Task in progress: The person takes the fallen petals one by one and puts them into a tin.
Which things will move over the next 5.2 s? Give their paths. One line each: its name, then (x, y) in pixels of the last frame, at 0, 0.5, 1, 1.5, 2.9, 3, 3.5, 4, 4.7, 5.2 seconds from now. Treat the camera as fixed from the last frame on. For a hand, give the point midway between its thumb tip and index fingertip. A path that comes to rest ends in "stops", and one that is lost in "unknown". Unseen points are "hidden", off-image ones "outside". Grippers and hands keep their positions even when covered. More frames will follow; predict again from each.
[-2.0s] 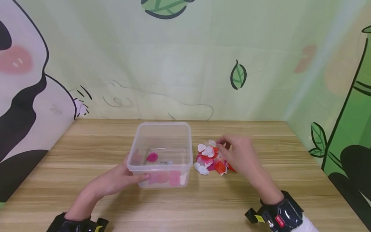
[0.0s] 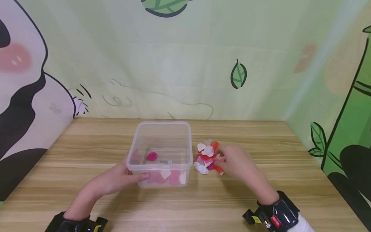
red-orange petal: (219, 169) (219, 168) (219, 168) (219, 167) (188, 159) (188, 159) (182, 177) stops
right hand: (211, 156) (215, 161) (215, 163) (216, 158) (191, 157) (190, 157) (206, 158) (215, 169) (215, 171) (216, 166)

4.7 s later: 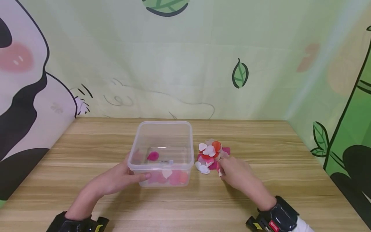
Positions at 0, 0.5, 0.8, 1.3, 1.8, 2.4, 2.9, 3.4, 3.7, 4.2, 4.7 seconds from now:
white petal: (221, 172) (220, 170) (214, 166) (203, 159) (191, 152) (181, 178) stops
right hand: (217, 170) (217, 166) (215, 162) (203, 151) (193, 152) (192, 151) (199, 159) (200, 167) (200, 170) (203, 172) (205, 166)

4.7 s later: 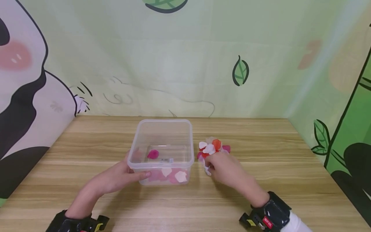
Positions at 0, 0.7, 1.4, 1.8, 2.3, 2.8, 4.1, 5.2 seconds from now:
small bunch of white petals: (207, 169) (202, 144) (188, 149) (184, 159) stops
pale pink petal: hidden hidden hidden hidden (211, 162) (211, 163) (201, 144) (183, 174)
right hand: (205, 165) (201, 146) (188, 150) (194, 145) (207, 149) (208, 161) (200, 148) (205, 150)

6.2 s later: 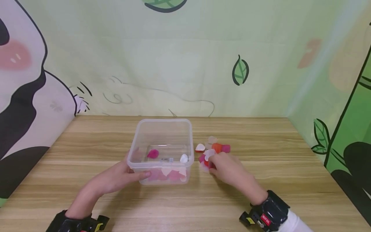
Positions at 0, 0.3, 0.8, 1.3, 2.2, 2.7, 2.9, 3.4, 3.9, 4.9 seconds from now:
red and pink petal bunch: (207, 163) (208, 162) (207, 155) (203, 144) (191, 146) (184, 157) (183, 173) stops
right hand: (207, 166) (207, 163) (207, 155) (205, 149) (194, 150) (189, 152) (193, 148) (207, 153) (209, 167) (210, 162)

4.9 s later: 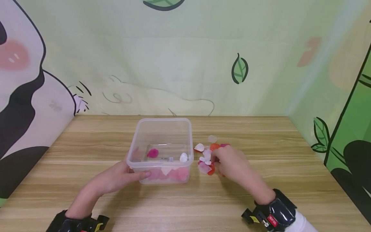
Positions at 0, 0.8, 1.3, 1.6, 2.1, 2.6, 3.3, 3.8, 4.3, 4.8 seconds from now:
magenta petal: (213, 164) (191, 155) (187, 158) (181, 174) stops
pink and cream petal bunch: hidden hidden hidden hidden (222, 171) (223, 168) (220, 166) (213, 151) (199, 144) (186, 153)
right hand: (209, 161) (191, 152) (187, 154) (193, 149) (215, 158) (218, 168) (216, 165) (210, 151) (200, 148) (190, 154)

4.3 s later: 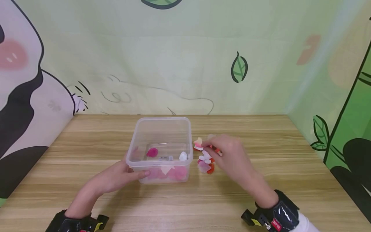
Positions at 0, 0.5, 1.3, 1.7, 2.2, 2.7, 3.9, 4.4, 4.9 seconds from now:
pink and cream petal bunch: (198, 143) (186, 152) (175, 172) stops
pale lilac petal: (204, 166) (204, 166) (204, 166) (202, 167) (204, 169) (207, 173) hidden hidden (197, 146)
orange petal: (211, 169) (211, 169) (211, 169) hidden hidden hidden (212, 162) (199, 164) (199, 164)
right hand: (199, 147) (189, 153) (197, 153) (201, 165) (206, 169) (207, 169) (210, 153) (207, 144) (199, 144)

